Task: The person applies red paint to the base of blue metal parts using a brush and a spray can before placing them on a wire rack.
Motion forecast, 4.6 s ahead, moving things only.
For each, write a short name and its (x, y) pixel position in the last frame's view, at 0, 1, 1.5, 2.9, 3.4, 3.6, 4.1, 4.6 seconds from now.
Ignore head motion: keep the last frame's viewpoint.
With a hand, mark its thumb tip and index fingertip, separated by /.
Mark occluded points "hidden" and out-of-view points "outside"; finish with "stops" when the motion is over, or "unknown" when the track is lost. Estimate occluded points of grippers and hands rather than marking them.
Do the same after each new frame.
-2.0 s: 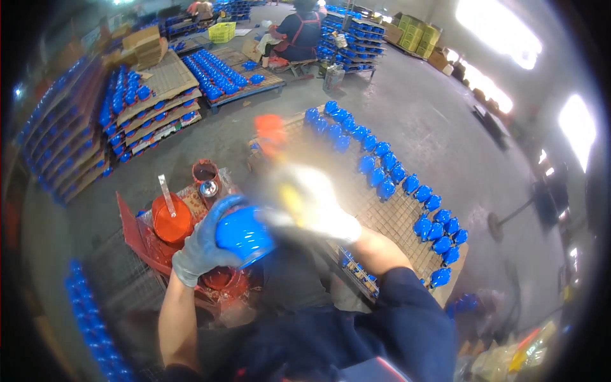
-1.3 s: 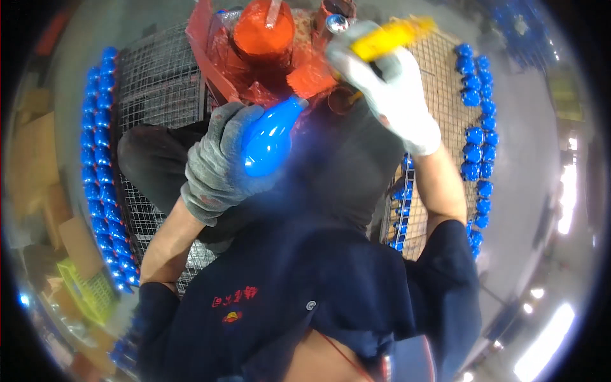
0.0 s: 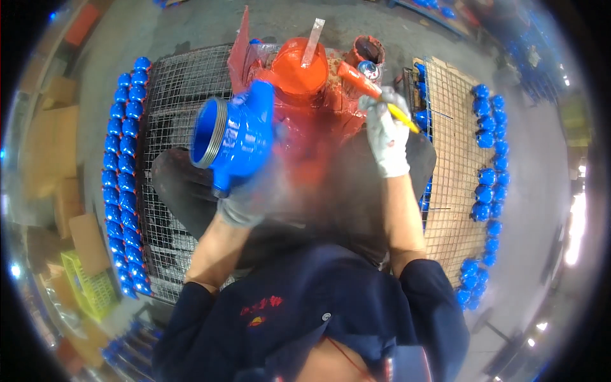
yellow-handled paint brush: (379, 96) (342, 92) (382, 75) (395, 127) (346, 102) (349, 101) (360, 104) (379, 52)
blue metal valve body: (234, 137) (245, 69) (317, 146) (257, 117) (314, 168) (309, 164) (272, 132) (152, 115)
left hand: (228, 151)/(248, 153) (258, 81)/(231, 57) (312, 167)/(310, 133) (229, 94)/(273, 95) (312, 190)/(314, 137) (314, 191)/(306, 134) (247, 113)/(300, 111) (129, 129)/(164, 90)
right hand: (371, 105)/(373, 98) (341, 100)/(334, 94) (374, 58)/(376, 58) (391, 139)/(391, 130) (334, 86)/(343, 93) (336, 93)/(345, 101) (355, 110)/(354, 100) (373, 65)/(371, 55)

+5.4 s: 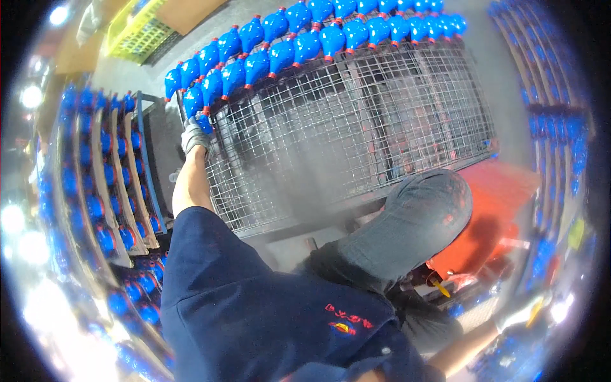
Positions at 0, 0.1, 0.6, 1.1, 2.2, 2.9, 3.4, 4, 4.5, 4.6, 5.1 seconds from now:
yellow-handled paint brush: (538, 304) (535, 315) (473, 362) (318, 369) (477, 376) (477, 344) (467, 347) (469, 317) (481, 277) (479, 272) (494, 302)
blue metal valve body: (201, 123) (207, 116) hidden hidden hidden hidden hidden (216, 132) stops
blue metal valve body: hidden hidden hidden (294, 374) (410, 294) (399, 257) (401, 249) (424, 238) (520, 205) (522, 200) (496, 215)
left hand: (211, 122)/(196, 119) (211, 116)/(197, 113) (299, 94)/(289, 78) (531, 172)/(561, 140) (467, 345)/(451, 339) (423, 318)/(459, 318) (422, 331)/(457, 301) (473, 270)/(462, 300) (544, 229)/(538, 251) (545, 226)/(545, 238) (498, 275)/(521, 241)
right hand: (535, 291)/(544, 287) (536, 298)/(544, 295) (470, 354)/(478, 355) (316, 361)/(320, 363) (463, 374)/(467, 377) (477, 344)/(478, 336) (463, 347)/(466, 339) (461, 319)/(465, 320) (480, 278)/(483, 272) (478, 271)/(481, 265) (491, 298)/(496, 299)

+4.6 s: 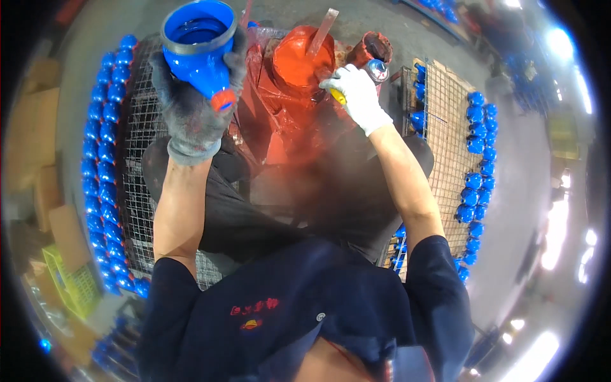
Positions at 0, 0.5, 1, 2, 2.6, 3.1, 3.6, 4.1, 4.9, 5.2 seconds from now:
yellow-handled paint brush: (334, 91) (358, 84) (401, 92) (375, 150) (427, 95) (373, 109) (370, 107) (408, 69) (418, 33) (505, 110)
blue metal valve body: (200, 50) (251, 69) (307, 142) (264, 111) (293, 134) (304, 155) (273, 132) (141, 164) (146, 267) hidden
left hand: (151, 58)/(209, 20) (273, 92)/(234, 52) (314, 173)/(324, 138) (224, 88)/(284, 96) (307, 151)/(290, 102) (317, 188)/(314, 130) (257, 111)/(305, 107) (104, 196)/(131, 150) (145, 263)/(131, 271) (144, 223)/(132, 226)
right hand: (333, 91)/(325, 87) (350, 89)/(349, 81) (396, 81)/(395, 83) (370, 174)/(372, 159) (427, 95)/(415, 78) (368, 104)/(364, 101) (363, 116)/(364, 108) (380, 75)/(376, 61) (380, 30)/(387, 18) (458, 112)/(462, 100)

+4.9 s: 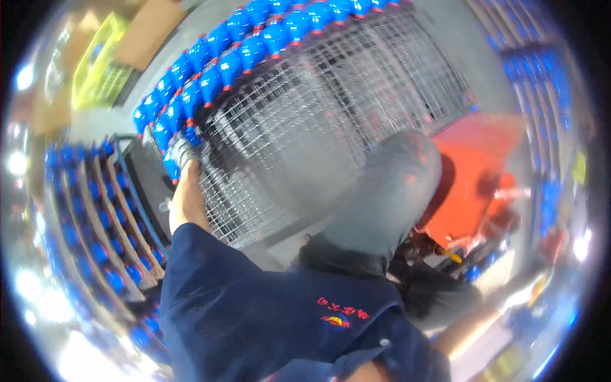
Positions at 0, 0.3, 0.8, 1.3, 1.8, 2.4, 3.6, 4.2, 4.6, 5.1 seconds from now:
yellow-handled paint brush: (544, 272) (525, 325) (360, 364) (348, 369) (462, 378) (493, 290) (433, 281) (492, 345) (469, 293) (479, 304)
blue metal valve body: (190, 138) hidden hidden hidden hidden (220, 175) stops
blue metal valve body: hidden hidden (350, 378) (344, 374) (468, 360) (474, 302) (523, 219) (523, 245) (525, 253) (525, 242)
spray paint can: hidden hidden hidden hidden hidden hidden (427, 270) (479, 324) (438, 310) (455, 311)
left hand: (201, 140)/(179, 131) (246, 113)/(232, 101) (395, 140)/(399, 118) (504, 154)/(515, 129) (486, 325)/(489, 312) (444, 301)/(466, 253) (526, 184)/(521, 194) (517, 204)/(509, 199) (508, 230)/(505, 206) (506, 229)/(508, 188)
right hand: (541, 253)/(545, 249) (513, 306)/(519, 303) (359, 361)/(363, 359) (347, 364)/(349, 363) (450, 368)/(452, 375) (491, 293)/(497, 284) (421, 275)/(434, 275) (468, 343)/(484, 340) (434, 310)/(463, 295) (454, 307)/(473, 296)

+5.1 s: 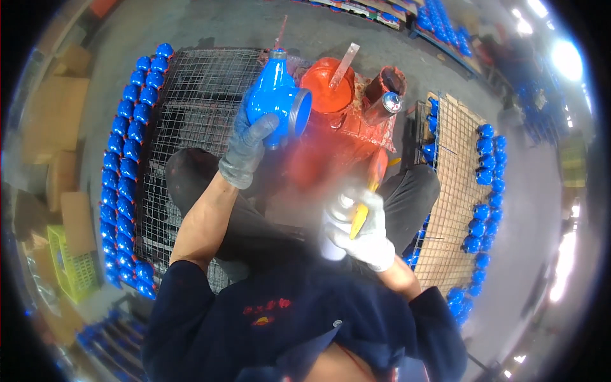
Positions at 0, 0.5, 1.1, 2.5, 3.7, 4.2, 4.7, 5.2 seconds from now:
yellow-handled paint brush: (369, 194) (371, 137) (370, 141) (399, 191) (370, 149) (386, 173) (367, 132) (350, 120)
blue metal valve body: (277, 103) (275, 102) (277, 105) (299, 133) (313, 204) (298, 192) (276, 161) (244, 70)
spray paint can: (339, 229) (324, 171) (322, 177) (383, 193) hidden hidden hidden hidden
left hand: (273, 119)/(274, 87) (272, 123)/(272, 87) (276, 123)/(272, 87) (287, 127)/(317, 125) (299, 202)/(320, 184) (288, 209)/(297, 164) (272, 159)/(318, 150) (199, 69)/(254, 45)
right hand: (334, 227)/(345, 196) (303, 172)/(340, 123) (301, 181)/(342, 132) (380, 193)/(389, 187) (361, 145)/(374, 152) (377, 179)/(382, 169) (359, 144)/(361, 137) (352, 123)/(343, 118)

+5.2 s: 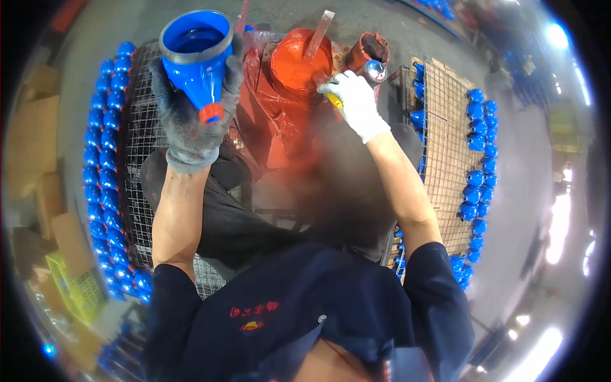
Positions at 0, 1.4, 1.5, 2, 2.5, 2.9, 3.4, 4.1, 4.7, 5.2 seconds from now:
yellow-handled paint brush: (330, 94) (405, 150) (388, 161) (364, 139) (422, 107) (360, 109) (372, 112) (399, 45) (403, 45) (464, 69)
blue metal valve body: (199, 57) (304, 135) (293, 123) (248, 108) (277, 142) (312, 172) (282, 149) (113, 138) (145, 263) hidden
left hand: (147, 67)/(208, 26) (315, 159)/(294, 104) (317, 156)/(283, 96) (205, 92)/(275, 92) (275, 135)/(277, 100) (309, 199)/(317, 141) (248, 123)/(292, 111) (93, 165)/(117, 117) (150, 256)/(137, 263) (142, 219)/(125, 218)
right hand: (332, 96)/(322, 91) (379, 159)/(391, 137) (364, 169)/(386, 154) (355, 164)/(359, 147) (420, 116)/(421, 92) (357, 95)/(354, 98) (370, 117)/(369, 110) (390, 58)/(384, 53) (393, 41)/(399, 38) (465, 96)/(472, 88)

